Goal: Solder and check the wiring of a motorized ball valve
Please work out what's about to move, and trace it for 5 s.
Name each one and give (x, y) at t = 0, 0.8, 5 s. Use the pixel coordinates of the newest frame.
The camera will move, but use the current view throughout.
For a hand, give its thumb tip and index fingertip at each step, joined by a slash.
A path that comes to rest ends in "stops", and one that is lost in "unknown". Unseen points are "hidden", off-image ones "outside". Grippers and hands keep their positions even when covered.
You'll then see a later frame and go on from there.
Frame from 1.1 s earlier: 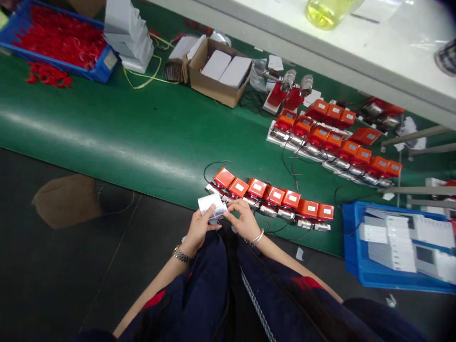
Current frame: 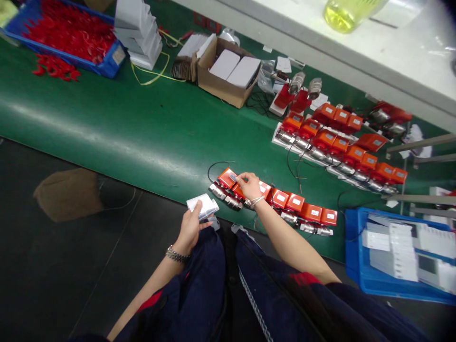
right hand: (238, 178)/(238, 181) (233, 177)/(233, 181) outside

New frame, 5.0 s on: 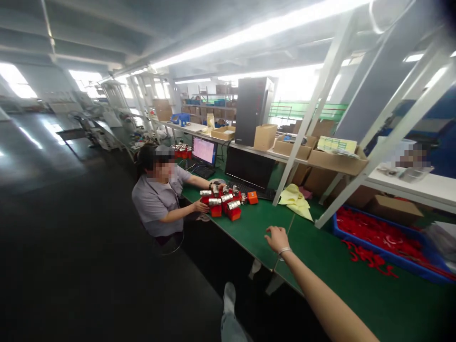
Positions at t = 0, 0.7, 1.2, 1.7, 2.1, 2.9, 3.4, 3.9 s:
orange motorized ball valve: (250, 198) (251, 188) (277, 180) (236, 175) (206, 172) (210, 195) (211, 188) hidden
bunch of orange motorized ball valves: (222, 201) (222, 201) (222, 201) (222, 201) (222, 201) (222, 201) (236, 201) (241, 203)
right hand: (265, 236)/(267, 232) (255, 198)/(256, 194) (237, 186)/(240, 190) unknown

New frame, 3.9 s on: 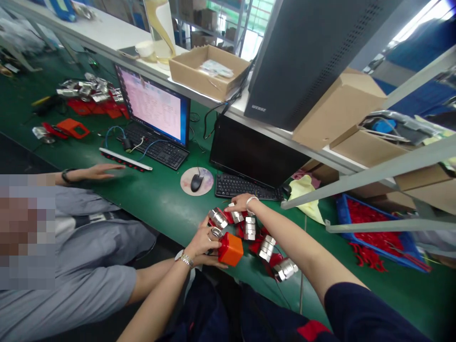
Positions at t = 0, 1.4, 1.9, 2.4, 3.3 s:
orange motorized ball valve: hidden hidden (316, 281) (327, 271) (334, 266)
bunch of orange motorized ball valves: (253, 236) (288, 260) (311, 267) (323, 259) (326, 259)
right hand: (226, 213)/(234, 207) (269, 234)/(268, 230) (292, 235)/(293, 232) (317, 230)/(315, 227) (326, 293)/(329, 285)

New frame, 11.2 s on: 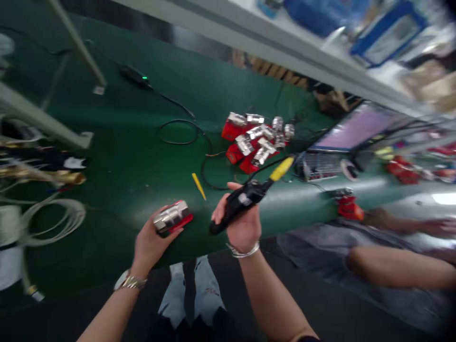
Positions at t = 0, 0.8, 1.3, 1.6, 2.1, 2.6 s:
orange motorized ball valve: (173, 219) (176, 216) (178, 215) (179, 216) (180, 216) (181, 209)
black electric screwdriver: (241, 202) (268, 225) (252, 226) (231, 223) (225, 223) (215, 227)
right hand: (255, 202)/(229, 185) (251, 243)/(252, 204) (218, 218)/(226, 212) (191, 217)/(201, 213) (186, 218)/(195, 215) (181, 223)/(182, 216)

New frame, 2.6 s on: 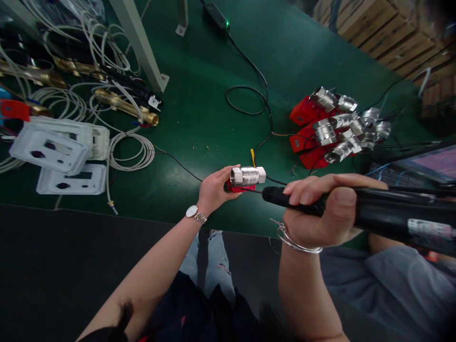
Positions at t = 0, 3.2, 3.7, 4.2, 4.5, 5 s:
black electric screwdriver: (378, 213) hidden hidden (254, 113) (240, 117) (278, 108)
left hand: (240, 192)/(239, 166) (239, 194)/(231, 165) (217, 168)/(218, 165) (232, 191)/(222, 162) (239, 190)/(232, 162) (233, 195)/(224, 158)

